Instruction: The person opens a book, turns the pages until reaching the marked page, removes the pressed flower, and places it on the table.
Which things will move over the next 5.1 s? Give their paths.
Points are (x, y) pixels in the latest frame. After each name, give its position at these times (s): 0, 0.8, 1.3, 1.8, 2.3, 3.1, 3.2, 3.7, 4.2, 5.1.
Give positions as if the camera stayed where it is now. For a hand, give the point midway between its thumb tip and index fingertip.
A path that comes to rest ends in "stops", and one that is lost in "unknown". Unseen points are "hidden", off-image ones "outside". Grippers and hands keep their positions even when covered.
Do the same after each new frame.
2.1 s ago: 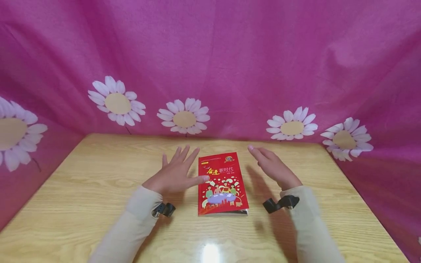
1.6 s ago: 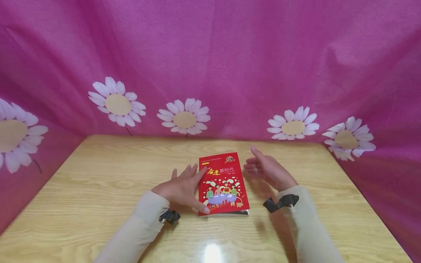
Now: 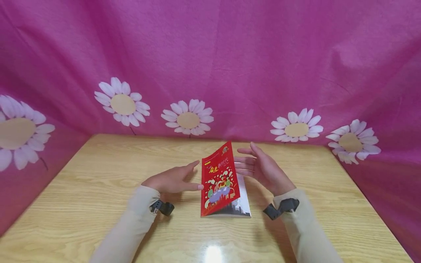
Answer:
red paperback book: (222, 183) (218, 186) (214, 185) (204, 185) stops
left hand: (205, 172) (204, 155) (199, 163) (186, 173) (184, 178) (184, 179) (184, 178) (183, 173) (186, 177) unknown
right hand: (244, 146) (215, 155) (222, 153) (237, 159) (236, 166) (236, 169) (236, 169) (235, 168) stops

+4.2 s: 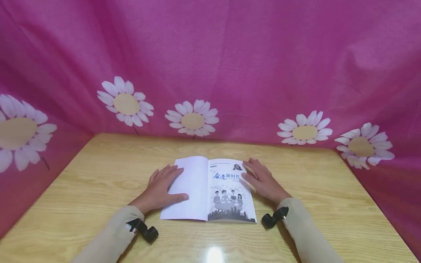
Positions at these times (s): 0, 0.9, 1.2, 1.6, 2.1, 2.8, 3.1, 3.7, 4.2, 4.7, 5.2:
right hand: (244, 167) (242, 168) (242, 168) (240, 168) (215, 186) (204, 196) (204, 198) (235, 176) unknown

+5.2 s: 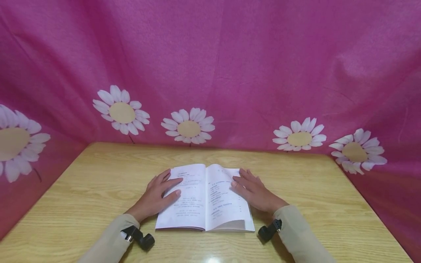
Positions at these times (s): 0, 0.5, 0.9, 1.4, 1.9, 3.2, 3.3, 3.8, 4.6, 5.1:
left hand: (186, 183) (186, 183) (186, 183) (187, 186) (186, 184) (180, 173) (184, 178) (187, 188) (188, 188) unknown
right hand: (234, 178) (233, 175) (231, 178) (235, 171) (216, 192) (202, 209) (202, 209) (209, 201) (240, 181) (239, 183)

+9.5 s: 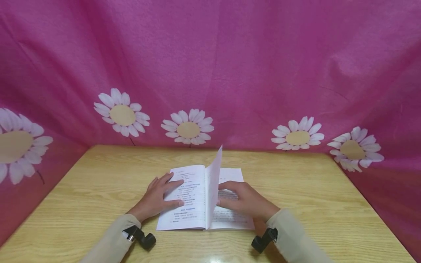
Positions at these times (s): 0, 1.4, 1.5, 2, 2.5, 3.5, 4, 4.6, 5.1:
left hand: (188, 189) (172, 168) (173, 168) (187, 183) (188, 188) (188, 189) unknown
right hand: (217, 192) (198, 210) (198, 211) (198, 211) (212, 194) (236, 184) (236, 185) unknown

